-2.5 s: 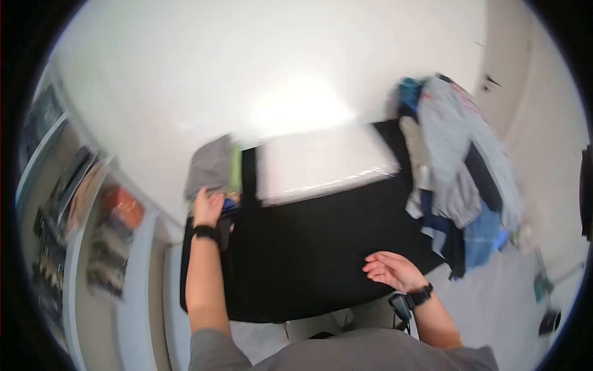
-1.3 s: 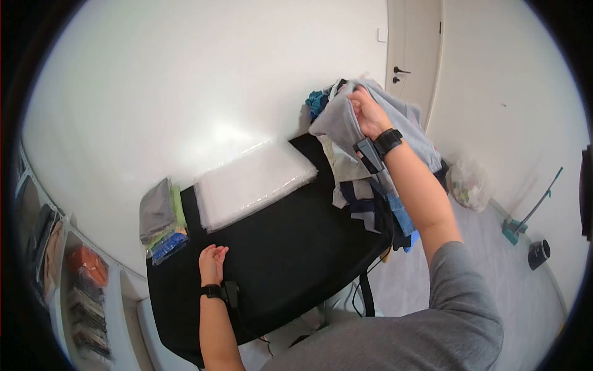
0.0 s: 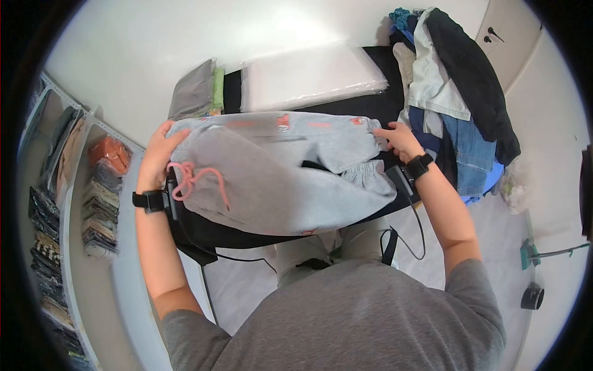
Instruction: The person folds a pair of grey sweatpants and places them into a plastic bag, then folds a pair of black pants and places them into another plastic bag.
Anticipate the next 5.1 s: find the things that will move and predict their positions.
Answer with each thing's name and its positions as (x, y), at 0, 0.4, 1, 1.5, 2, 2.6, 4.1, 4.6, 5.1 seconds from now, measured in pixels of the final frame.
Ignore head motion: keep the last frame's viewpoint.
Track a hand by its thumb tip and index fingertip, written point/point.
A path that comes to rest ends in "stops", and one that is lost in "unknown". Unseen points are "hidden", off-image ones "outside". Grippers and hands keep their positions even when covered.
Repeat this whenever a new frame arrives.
grey sweatpants: (278, 172) (285, 183) (272, 190) (270, 170) (276, 170) (277, 168) (288, 172) (287, 165) (288, 166)
left hand: (184, 129)/(185, 123) (180, 190)/(181, 187) (170, 216)/(171, 206) (157, 191)/(162, 189) (187, 177)/(190, 178) (182, 172)/(189, 175) (226, 191)/(221, 187) (285, 196)/(276, 181) (275, 191)/(272, 182)
right hand: (374, 131)/(388, 127) (393, 155)/(385, 146) (392, 170)/(392, 172) (391, 132)/(378, 132) (366, 122)/(373, 124) (356, 120)/(364, 119) (386, 144)/(391, 131) (310, 175)/(312, 171) (280, 207)/(282, 193)

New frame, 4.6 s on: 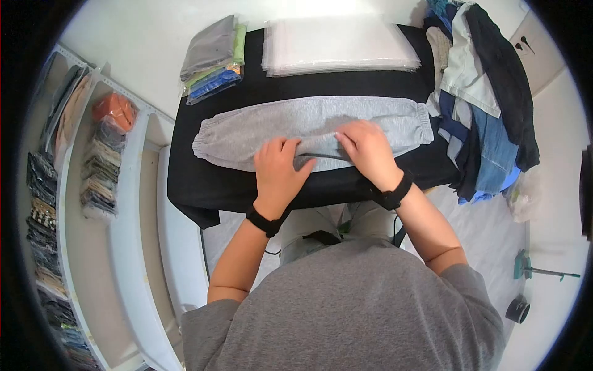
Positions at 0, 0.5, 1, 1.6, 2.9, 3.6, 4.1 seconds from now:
grey sweatpants: (310, 128) (312, 128) (304, 140) (316, 137) (309, 142) (312, 135) (318, 142)
left hand: (308, 161)/(300, 143) (298, 153)/(297, 143) (247, 160)/(241, 143) (304, 190)/(312, 165) (278, 158)/(277, 135) (336, 197)/(334, 156) (325, 150)/(318, 111)
right hand: (338, 141)/(341, 137) (301, 172)/(304, 157) (312, 206)/(298, 186) (331, 214)/(313, 202) (408, 124)/(421, 121) (424, 126)/(422, 128) (424, 134)/(418, 130)

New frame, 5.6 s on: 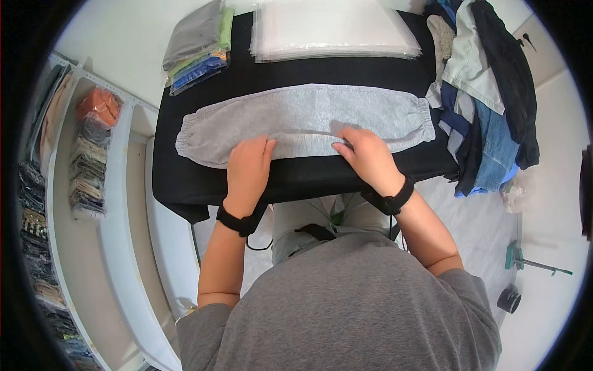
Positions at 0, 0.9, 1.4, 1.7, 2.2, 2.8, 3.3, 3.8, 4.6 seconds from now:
grey sweatpants: (304, 121) (314, 120) (310, 119) (304, 119) (280, 120) (274, 121) (271, 121) (266, 121) (320, 110)
left hand: (271, 146)/(265, 143) (312, 170)/(308, 143) (312, 172)/(308, 145) (311, 172)/(307, 145) (310, 173)/(306, 147) (309, 174)/(305, 148) (309, 173)/(305, 148) (276, 170)/(275, 161) (323, 148)/(318, 104)
right hand: (338, 147)/(343, 140) (431, 136)/(444, 130) (420, 119)/(415, 118) (407, 116)/(409, 108) (325, 142)/(324, 114) (307, 142)/(305, 116) (307, 137)/(302, 114) (296, 144)/(287, 118) (295, 148)/(285, 120)

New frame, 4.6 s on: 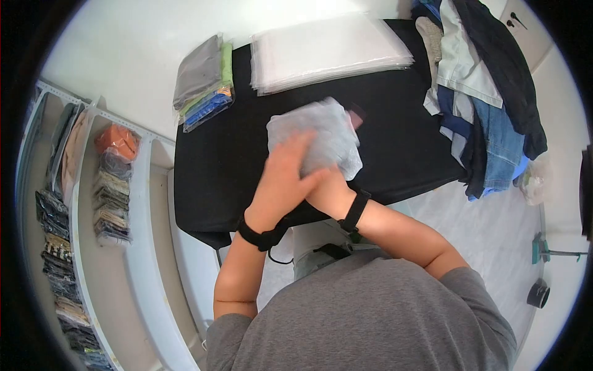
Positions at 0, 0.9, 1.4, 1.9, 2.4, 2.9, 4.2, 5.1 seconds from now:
grey sweatpants: (317, 137) (313, 146) (309, 145) (320, 152) (321, 156) (310, 137) (406, 154) (482, 165)
clear plastic bag: hidden hidden hidden hidden hidden hidden (332, 45) (350, 108)
left hand: (322, 174)/(312, 133) (334, 193)/(328, 150) (280, 155)/(268, 128) (297, 162)/(295, 153) (329, 194)/(318, 156) (268, 146)/(264, 126) (273, 82)/(272, 82) (324, 146)/(319, 126)
right hand: (301, 175)/(288, 150) (331, 133)/(335, 142) (346, 159)/(337, 121) (352, 139)/(346, 141) (348, 132)/(338, 146) (368, 133)/(352, 101) (433, 150)/(418, 147) (505, 181)/(487, 162)

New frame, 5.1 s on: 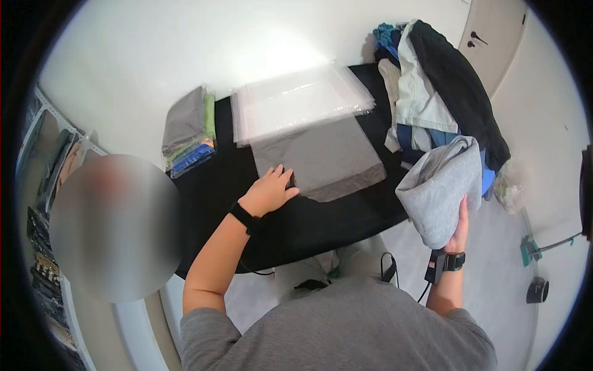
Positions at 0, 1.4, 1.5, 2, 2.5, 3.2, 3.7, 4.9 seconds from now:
grey sweatpants: (441, 188) (345, 206) (338, 194) (319, 154) (318, 161) (311, 159) (317, 167) (320, 168)
clear plastic bag: (317, 156) (306, 170) (302, 170) (321, 175) (319, 173) (317, 171) (317, 174) (313, 174)
left hand: (295, 191)/(291, 173) (314, 222)/(331, 198) (318, 226)/(338, 203) (329, 239)/(352, 218) (323, 231)/(346, 207) (316, 227)/(332, 201) (322, 231)/(342, 208) (253, 173)/(262, 165)
right hand: (464, 197)/(446, 184) (360, 186)/(347, 192) (354, 181)/(341, 185) (342, 153)/(325, 152) (342, 167)/(352, 156) (328, 179)/(325, 168) (340, 193)/(332, 177) (337, 164)/(331, 159)

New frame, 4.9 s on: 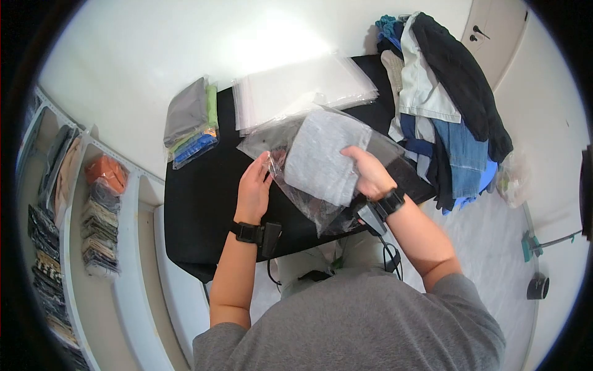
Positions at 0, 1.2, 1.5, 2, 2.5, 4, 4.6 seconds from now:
grey sweatpants: (324, 156) (342, 187) (339, 195) (343, 195) (324, 197) (293, 206) (278, 213)
clear plastic bag: (317, 162) (288, 129) stops
left hand: (257, 161)/(266, 154) (291, 193)/(306, 189) (292, 200)/(305, 191) (314, 211)/(299, 189) (258, 211)/(241, 191) (201, 233)/(195, 226) (199, 246)/(193, 238)
right hand: (342, 151)/(335, 146) (362, 214)/(358, 188) (342, 241)/(341, 198) (376, 167)/(367, 160) (398, 168)/(386, 164) (385, 178)/(388, 163) (287, 178)/(277, 164)

